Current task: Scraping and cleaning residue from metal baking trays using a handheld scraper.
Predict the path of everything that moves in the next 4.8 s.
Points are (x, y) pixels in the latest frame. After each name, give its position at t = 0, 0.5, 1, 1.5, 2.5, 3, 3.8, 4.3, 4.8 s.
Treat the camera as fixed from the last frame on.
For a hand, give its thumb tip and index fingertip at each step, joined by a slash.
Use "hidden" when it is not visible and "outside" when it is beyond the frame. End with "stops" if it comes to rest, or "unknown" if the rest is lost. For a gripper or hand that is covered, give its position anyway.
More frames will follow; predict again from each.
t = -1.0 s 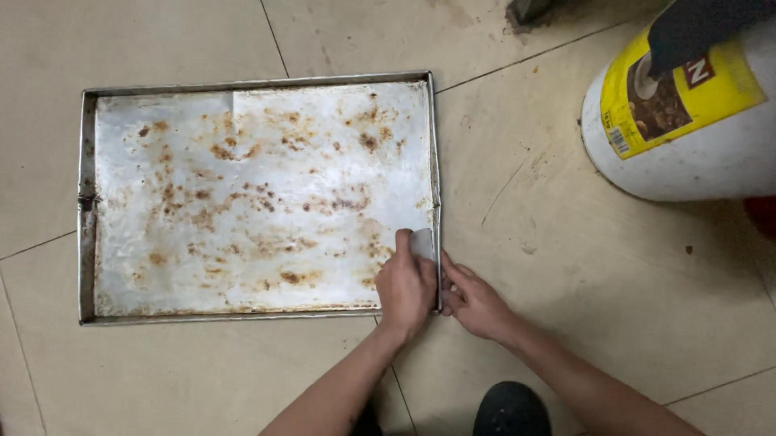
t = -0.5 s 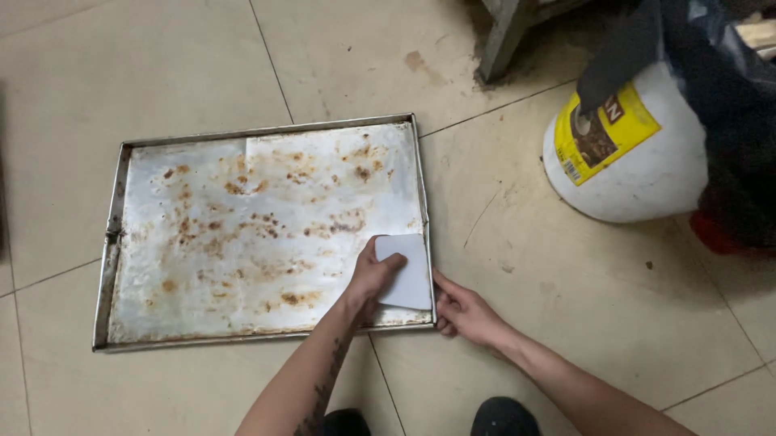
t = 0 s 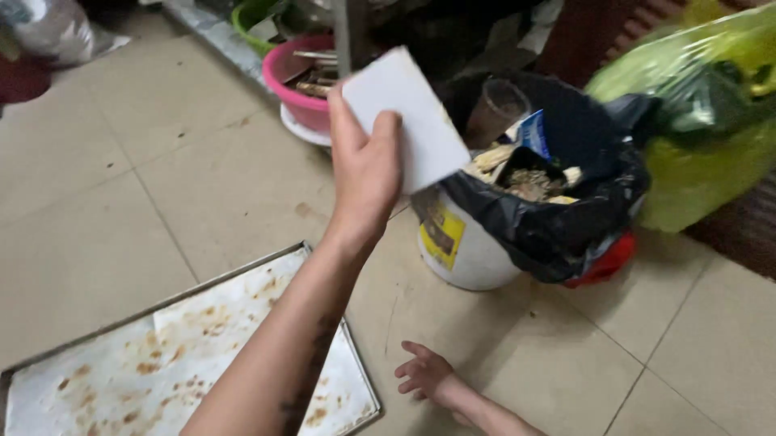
stained metal baking tray: (194, 363) (194, 363) (233, 400) (181, 402) outside stops
white plastic scraper: (406, 119) (468, 101) outside outside outside outside outside stops
left hand: (387, 130)/(371, 94) (445, 123)/(440, 98) outside outside unknown
right hand: (409, 367)/(406, 347) (407, 364)/(404, 347) (375, 375)/(390, 365) (289, 387)/(302, 338) outside (255, 320)/(258, 310) (440, 211)/(416, 212) unknown

